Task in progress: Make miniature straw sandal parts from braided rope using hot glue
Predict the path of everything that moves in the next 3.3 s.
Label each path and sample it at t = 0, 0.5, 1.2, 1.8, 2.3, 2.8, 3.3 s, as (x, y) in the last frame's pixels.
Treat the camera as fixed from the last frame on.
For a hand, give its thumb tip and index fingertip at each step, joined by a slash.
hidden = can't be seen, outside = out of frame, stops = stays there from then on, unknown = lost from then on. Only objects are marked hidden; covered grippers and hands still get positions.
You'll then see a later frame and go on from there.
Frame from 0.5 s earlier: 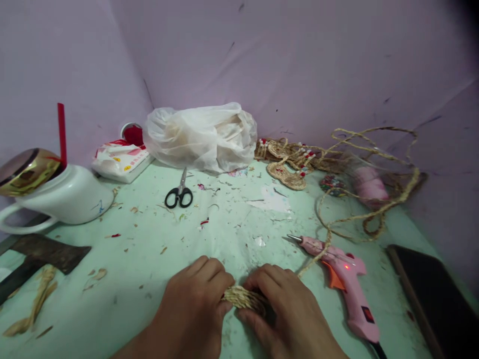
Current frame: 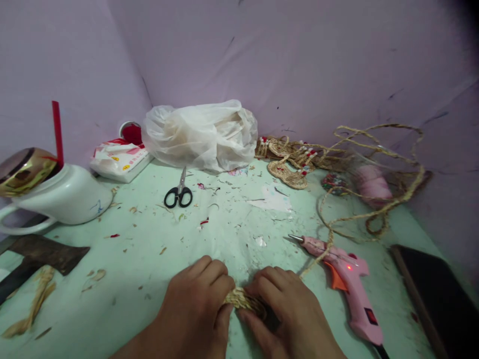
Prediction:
coiled braided straw sandal sole: (242, 300) (243, 301) (245, 301) (248, 310) (238, 283) (208, 238) (208, 242)
left hand: (222, 302)/(229, 304) (222, 310)/(230, 308) (226, 307)/(233, 311) (228, 313)/(234, 306) (219, 293)/(225, 286) (205, 254)/(198, 246) (216, 268)/(200, 232)
right hand: (246, 310)/(249, 307) (246, 309)/(251, 311) (246, 310)/(245, 307) (276, 319)/(261, 269) (376, 271)/(358, 245) unknown

